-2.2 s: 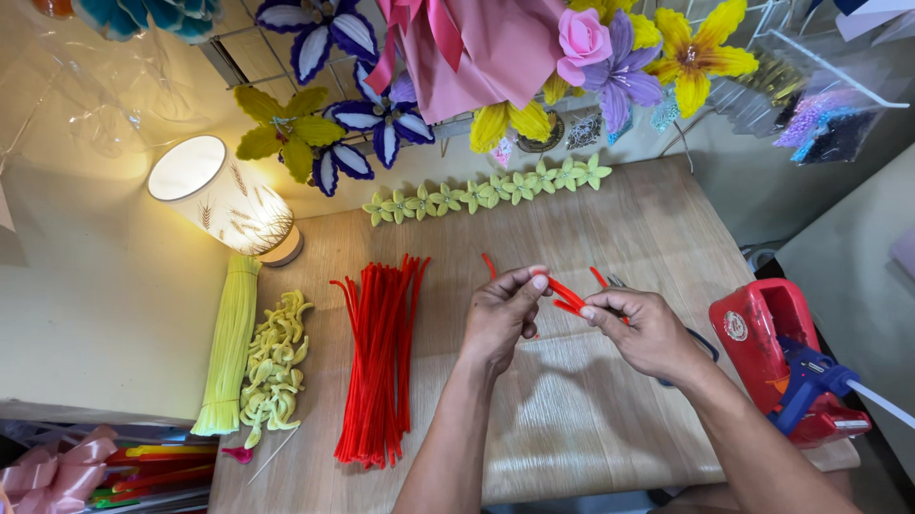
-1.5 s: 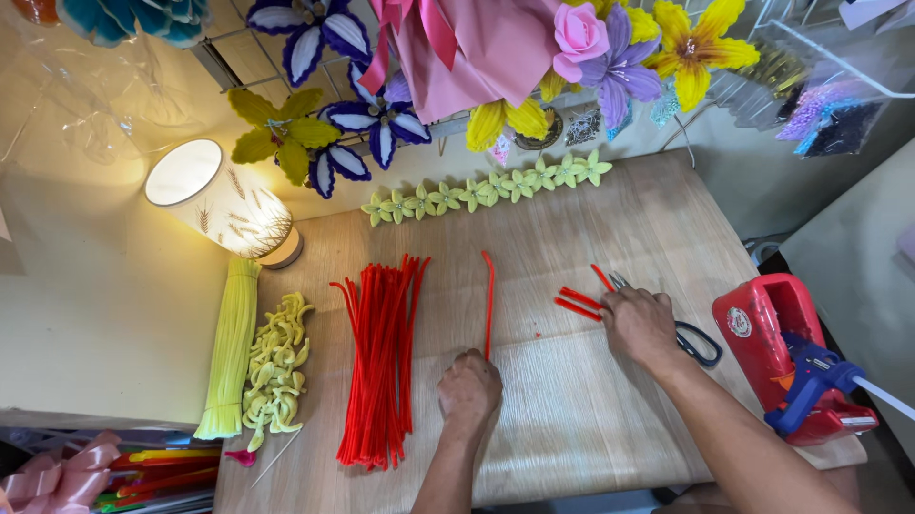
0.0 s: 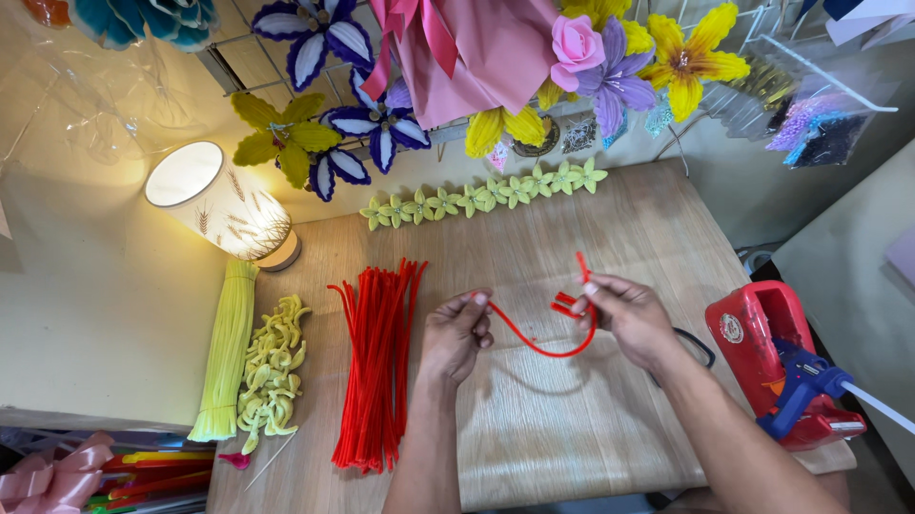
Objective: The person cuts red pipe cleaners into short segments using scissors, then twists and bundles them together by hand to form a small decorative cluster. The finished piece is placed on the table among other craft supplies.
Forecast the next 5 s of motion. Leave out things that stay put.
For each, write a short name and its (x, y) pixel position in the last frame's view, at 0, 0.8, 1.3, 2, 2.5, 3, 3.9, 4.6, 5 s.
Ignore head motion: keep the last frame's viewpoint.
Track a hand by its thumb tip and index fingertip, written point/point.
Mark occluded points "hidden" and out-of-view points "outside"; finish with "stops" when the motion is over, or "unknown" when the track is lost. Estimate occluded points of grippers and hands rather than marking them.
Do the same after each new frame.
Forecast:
long red pipe cleaner: (550, 353) (550, 365) (572, 385) (525, 297) (522, 297) (522, 301) (552, 280) (524, 310) (535, 322)
left hand: (484, 297)/(490, 293) (535, 306)/(540, 298) (542, 304)/(549, 297) (474, 274)/(480, 269) (465, 278)/(470, 278) (465, 279)/(469, 280) (555, 337)/(561, 339) (522, 315)/(529, 321) (531, 323)/(535, 323)
right hand: (590, 288)/(582, 276) (543, 328)/(530, 324) (548, 315)/(544, 310) (567, 322)/(573, 318) (572, 317)/(566, 304) (576, 320)/(569, 318) (553, 320)/(548, 312) (592, 299)/(585, 292) (592, 304)/(594, 298)

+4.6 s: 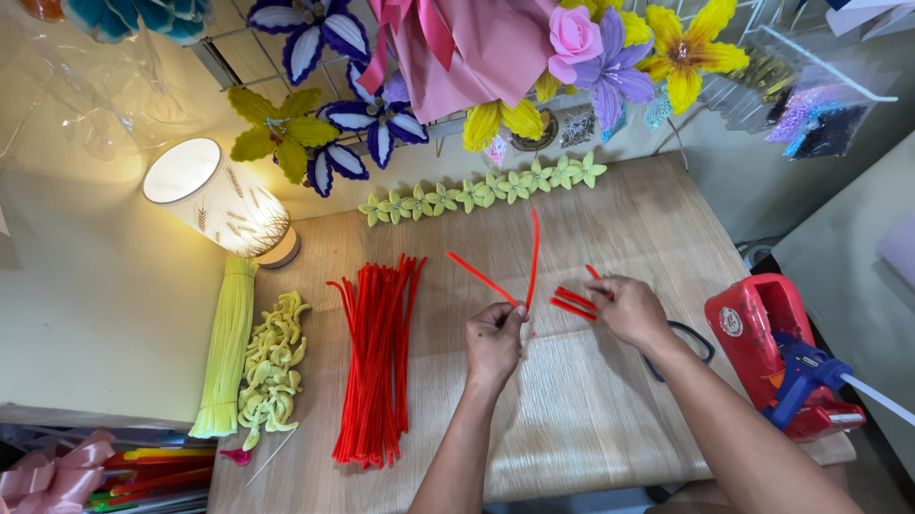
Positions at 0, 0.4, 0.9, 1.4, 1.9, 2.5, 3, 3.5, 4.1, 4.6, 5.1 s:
long red pipe cleaner: (523, 306) (534, 318) (553, 332) (551, 337) (560, 336) (557, 329) (558, 331) (558, 344) (547, 367) (525, 317) (541, 299)
short folded red pipe cleaner: (575, 297) (573, 286) (558, 314) (564, 305) (562, 293) (565, 292) (564, 298) (560, 308) (557, 355) (577, 265) (541, 303)
left hand: (521, 311)/(528, 317) (530, 319)/(534, 319) (553, 327)/(560, 326) (551, 332)/(555, 335) (561, 332)/(563, 334) (554, 325)/(556, 328) (555, 328)/(556, 333) (561, 333)/(562, 339) (542, 367)/(545, 370) (519, 320)/(523, 315) (541, 314)/(542, 308)
right hand: (591, 294)/(585, 287) (591, 299)/(593, 293) (560, 321)/(549, 304) (569, 304)/(565, 284) (555, 311)/(549, 293) (553, 315)/(548, 296) (558, 323)/(553, 269) (564, 304)/(552, 293) (565, 368)/(564, 369) (582, 273)/(577, 278) (542, 317)/(539, 313)

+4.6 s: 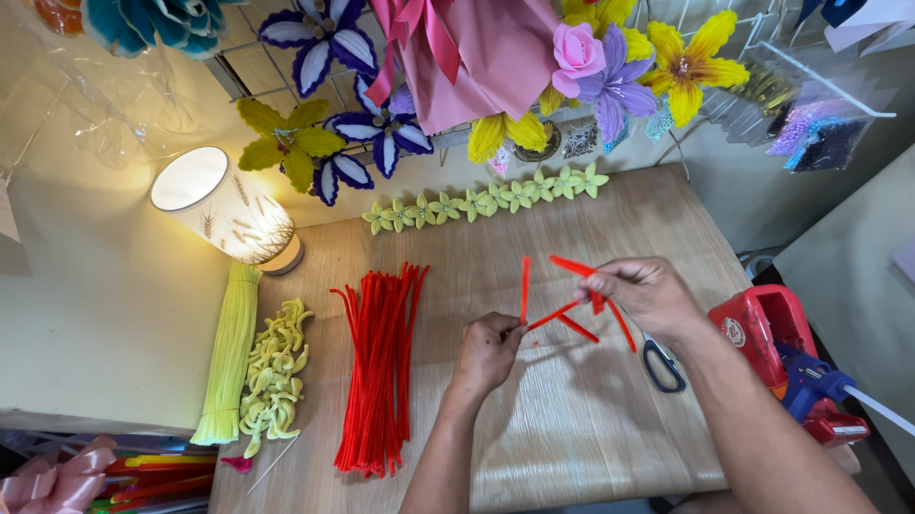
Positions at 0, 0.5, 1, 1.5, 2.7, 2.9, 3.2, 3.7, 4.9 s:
long red pipe cleaner: (528, 326) (544, 307) (553, 311) (551, 311) (549, 315) (540, 318) (545, 316) (520, 308) (576, 274)
short folded red pipe cleaner: (579, 274) (544, 312) (553, 293) (558, 326) (572, 328) (562, 348) (565, 359) (542, 335) (538, 328)
left hand: (521, 329)/(525, 323) (543, 322)/(544, 316) (545, 321)/(546, 317) (541, 318)/(545, 312) (551, 317)/(552, 313) (540, 315)/(540, 313) (556, 318)/(556, 325) (531, 307)/(532, 307) (545, 328)/(540, 320)
right hand: (585, 282)/(579, 287) (545, 326)/(541, 322) (554, 315)/(552, 310) (552, 332)/(548, 319) (563, 335)/(554, 334) (552, 340)/(547, 341) (550, 339)/(550, 339) (540, 365)/(538, 350) (558, 293)/(562, 311)

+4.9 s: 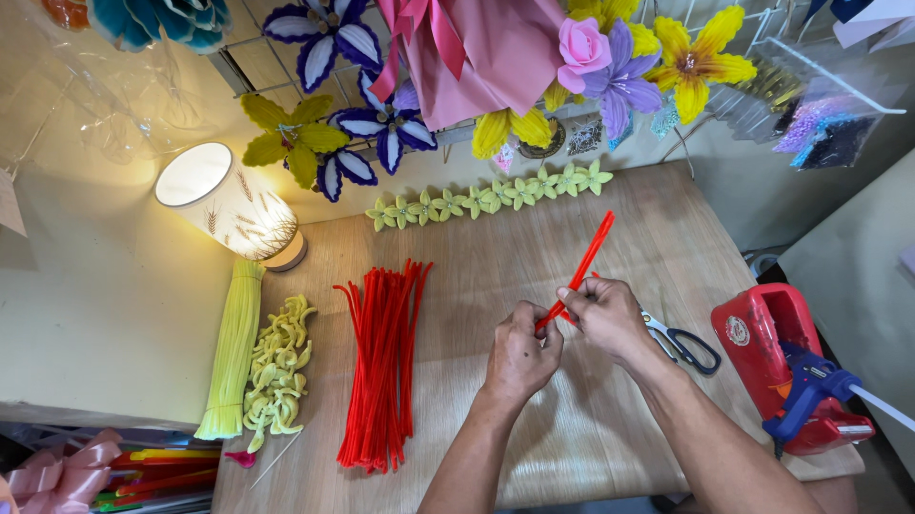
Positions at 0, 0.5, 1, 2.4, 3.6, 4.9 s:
long red pipe cleaner: (580, 271) (582, 269) (578, 257) (542, 317) (554, 320) (542, 306)
short folded red pipe cleaner: (542, 326) hidden hidden (541, 347) (545, 357) hidden
short folded red pipe cleaner: (568, 318) (568, 318) (568, 318) (564, 329) (561, 319) (544, 336)
left hand: (549, 325)/(544, 318) (551, 322)/(551, 324) (551, 319)/(556, 322) (540, 325)/(547, 324) (559, 329)/(562, 327) (540, 314)/(543, 312)
right hand: (562, 290)/(566, 309) (562, 291)/(568, 308) (560, 293)/(565, 305) (578, 334)/(578, 340) (555, 320)/(544, 304) (552, 323)/(550, 317)

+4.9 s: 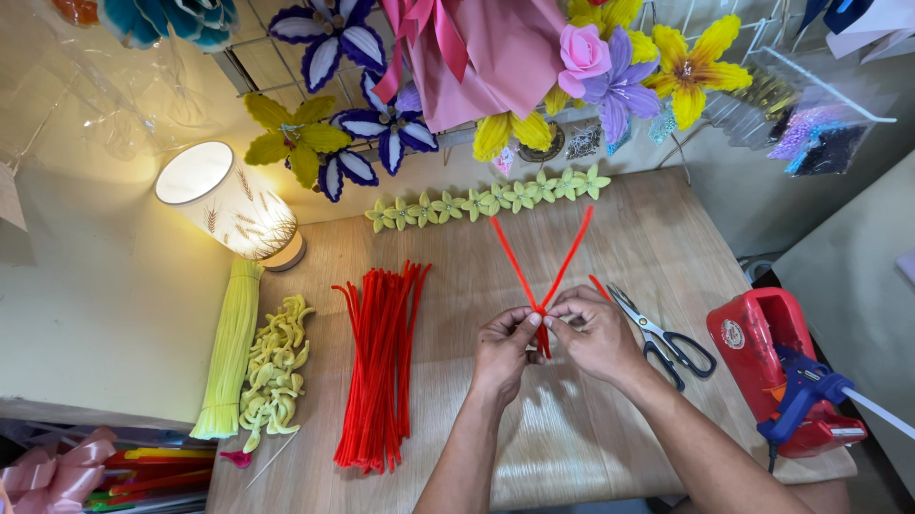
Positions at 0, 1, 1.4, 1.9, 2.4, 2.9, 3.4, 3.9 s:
long red pipe cleaner: (540, 307) (544, 305) (550, 313) (557, 319) (576, 280) (591, 281) (596, 279) (572, 273)
short folded red pipe cleaner: (543, 337) (546, 344) (559, 352) (558, 369) (550, 341) (550, 343) stops
left hand: (538, 316)/(542, 313) (545, 312)/(548, 310) (552, 320)/(552, 319) (558, 342)/(559, 347) (548, 332)/(555, 327) (553, 325)/(548, 313) (553, 320)/(558, 317) (561, 320)/(564, 316)
right hand: (550, 324)/(549, 318) (554, 329)/(543, 330) (558, 306)/(553, 302) (558, 321)/(554, 329) (558, 311)/(562, 326) (560, 295)/(569, 313) (561, 295)/(568, 313) (551, 303)/(556, 310)

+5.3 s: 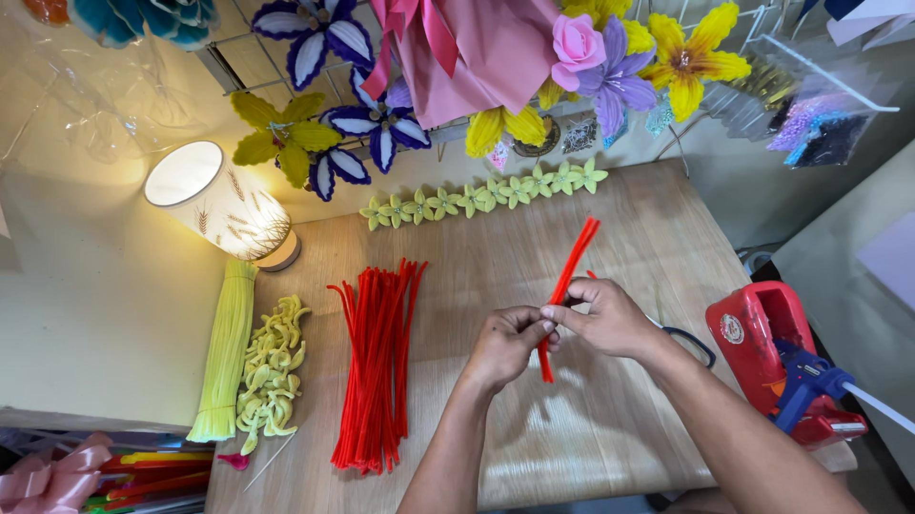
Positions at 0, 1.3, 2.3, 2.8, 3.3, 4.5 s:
long red pipe cleaner: (568, 274) (598, 270) (570, 299) (555, 314) (542, 316) (579, 326)
left hand: (556, 325)/(564, 326) (557, 312)/(555, 308) (532, 315)/(533, 314) (542, 324)/(543, 323) (529, 322)/(534, 324) (557, 325)/(555, 331)
right hand: (548, 316)/(544, 318) (571, 278)/(576, 297) (551, 305)/(544, 309) (556, 320)/(555, 322) (551, 310)/(541, 309) (574, 319)/(580, 317)

